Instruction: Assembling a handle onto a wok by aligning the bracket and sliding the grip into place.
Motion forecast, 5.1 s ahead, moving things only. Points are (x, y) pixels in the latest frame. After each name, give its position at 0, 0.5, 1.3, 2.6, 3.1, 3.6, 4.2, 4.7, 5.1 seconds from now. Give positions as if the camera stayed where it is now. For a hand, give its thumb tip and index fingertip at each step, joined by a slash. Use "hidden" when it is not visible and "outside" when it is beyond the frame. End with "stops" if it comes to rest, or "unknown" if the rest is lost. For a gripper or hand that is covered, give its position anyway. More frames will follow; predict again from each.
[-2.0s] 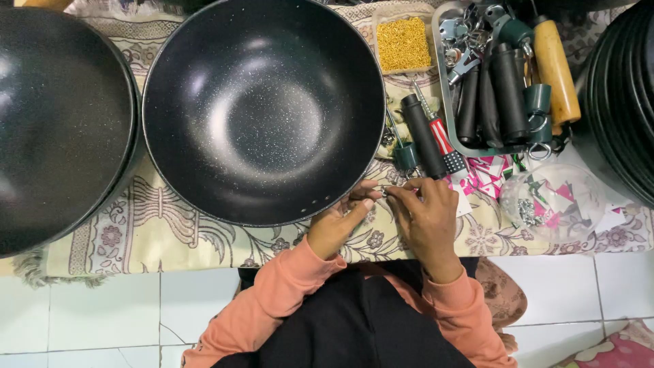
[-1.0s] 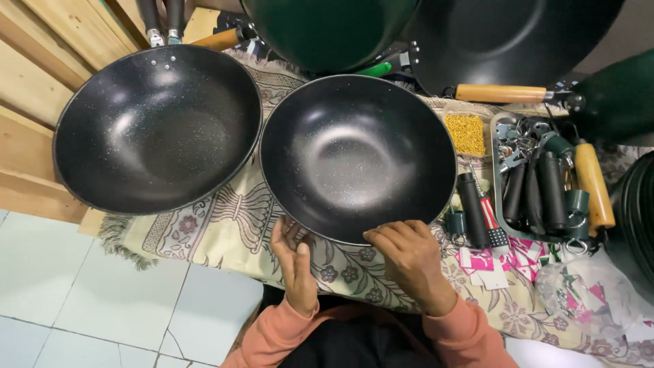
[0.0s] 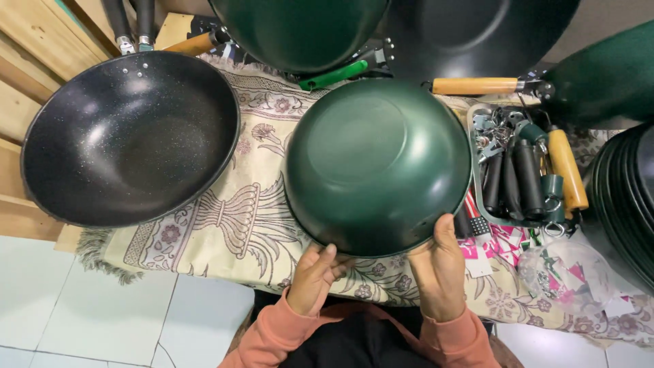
green wok with black speckled interior: (378, 167) (353, 166) (349, 153) (357, 141) (361, 144) (360, 146) (358, 147) (360, 148) (369, 154)
shiny metal handle bracket: hidden hidden hidden (437, 207) (478, 254) (384, 218) (371, 220) (372, 229) (373, 238)
left hand: (333, 247)/(340, 238) (302, 234)/(316, 217) (339, 222)/(350, 214) (334, 206)/(347, 198) (351, 210)/(371, 214) (363, 222)/(366, 206) (377, 213)/(373, 199) (362, 207)/(358, 193) (365, 218)/(362, 198)
right hand: (447, 216)/(438, 196) (399, 233)/(394, 224) (441, 230)/(440, 228) (422, 205)/(428, 193) (478, 270)/(494, 261) (378, 254)/(382, 252) (366, 251)/(364, 250) (409, 230)/(416, 218) (398, 224)/(408, 213)

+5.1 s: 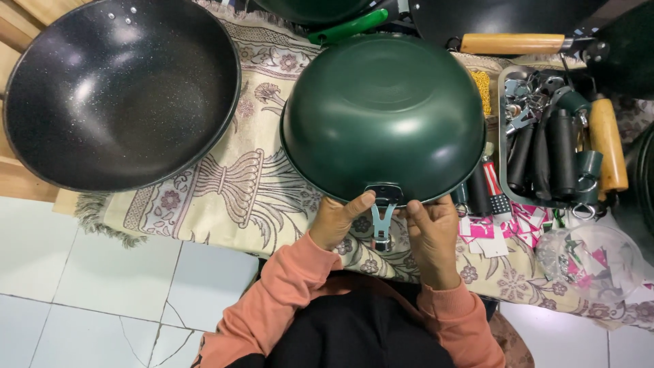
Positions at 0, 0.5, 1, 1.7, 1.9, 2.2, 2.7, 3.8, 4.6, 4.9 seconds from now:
left hand: (375, 190)/(372, 169) (383, 198)/(381, 181) (379, 196)/(376, 182) (375, 191)/(371, 179) (377, 188)/(373, 177) (376, 189)/(373, 172) (377, 186)/(373, 173) (374, 185)/(372, 173) (376, 191)/(372, 180) (377, 191)/(373, 181)
right hand: (410, 198)/(421, 187) (394, 195)/(403, 185) (391, 190)/(401, 177) (438, 199)/(425, 198) (465, 202)/(463, 196) (454, 211)/(454, 206) (430, 210)/(442, 209) (390, 194)/(402, 179) (381, 190)/(389, 173) (387, 193)/(392, 176)

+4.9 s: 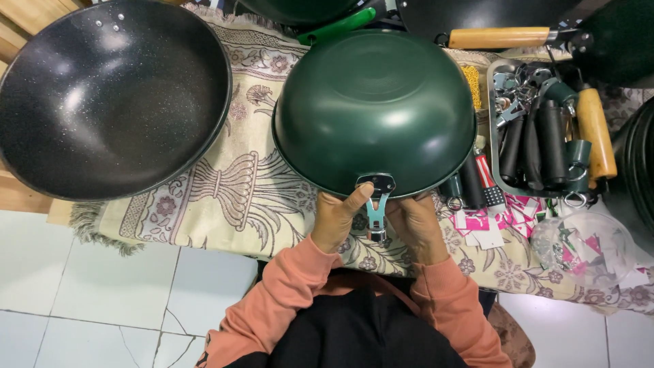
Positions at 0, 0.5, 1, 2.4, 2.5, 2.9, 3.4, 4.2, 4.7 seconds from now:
small silver nut: hidden hidden hidden hidden hidden (417, 216) (388, 191) (380, 189) (380, 190)
left hand: (373, 187)/(369, 177) (377, 192)/(376, 190) (372, 185)/(370, 179) (370, 190)/(373, 189) stops
right hand: (384, 189)/(388, 172) (407, 203)/(404, 182) (404, 197)/(412, 178) (420, 215)/(422, 208) (419, 215)/(422, 212) (417, 218)/(422, 216) (388, 191)/(389, 196) (384, 187)/(383, 191) (382, 189)/(386, 186)

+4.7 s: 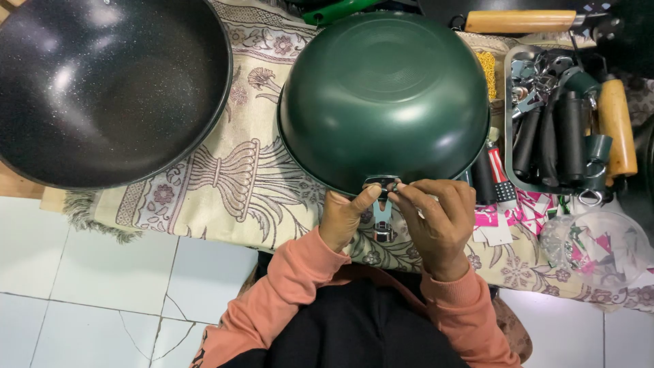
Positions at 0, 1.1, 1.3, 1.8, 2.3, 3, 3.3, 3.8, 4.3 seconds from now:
right hand: (395, 188)/(400, 185) (390, 189)/(400, 185) (390, 188)/(394, 187) (397, 199)/(406, 190) (411, 196)/(403, 187) (421, 194)/(402, 188) (420, 197)/(401, 189) (408, 191)/(404, 189) (395, 189)/(400, 185)

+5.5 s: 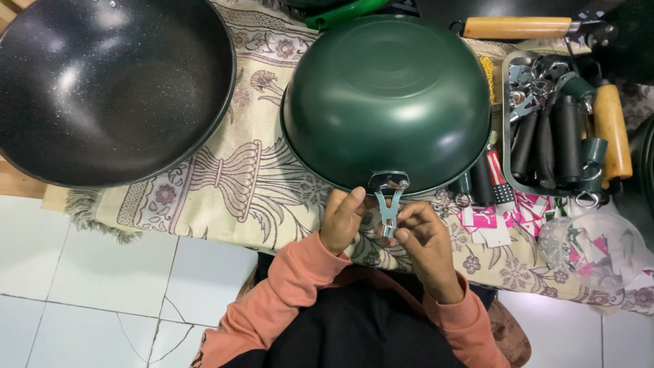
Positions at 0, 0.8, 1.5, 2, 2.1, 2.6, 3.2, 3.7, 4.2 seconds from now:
left hand: (369, 196)/(374, 176) (373, 191)/(378, 169) (370, 188)/(375, 169) (368, 183)/(369, 156) (368, 186)/(367, 159) (368, 187)/(368, 161) (370, 183)/(371, 158) (376, 192)/(380, 171) (378, 189)/(380, 171)
right hand: (397, 229)/(401, 216) (395, 228)/(398, 217) (448, 215)/(453, 213) (423, 209)/(429, 208) (421, 210)/(427, 209) (428, 213)/(434, 210) (402, 198)/(404, 204) (395, 195)/(395, 194) (398, 194)/(398, 188)

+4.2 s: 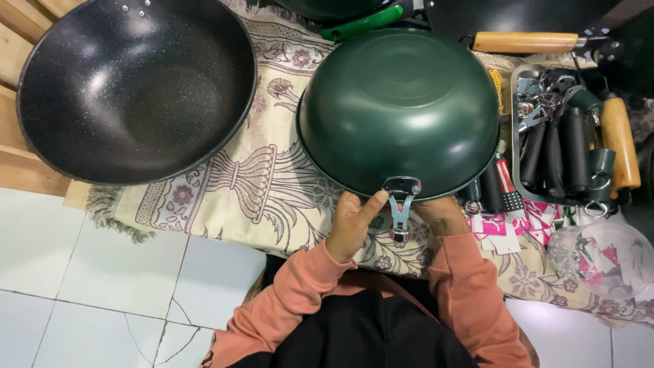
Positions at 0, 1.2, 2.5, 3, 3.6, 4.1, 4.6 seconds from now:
small silver nut: hidden hidden (434, 217) (381, 196) (378, 195) stops
left hand: (393, 196)/(396, 178) (381, 198)/(378, 189) (380, 201)/(379, 197) (377, 199)/(380, 191) (379, 202)/(381, 191) stops
right hand: (409, 202)/(410, 196) (441, 223)/(441, 213) (429, 217)/(434, 222) (385, 203)/(383, 206) (380, 199)/(380, 196) stops

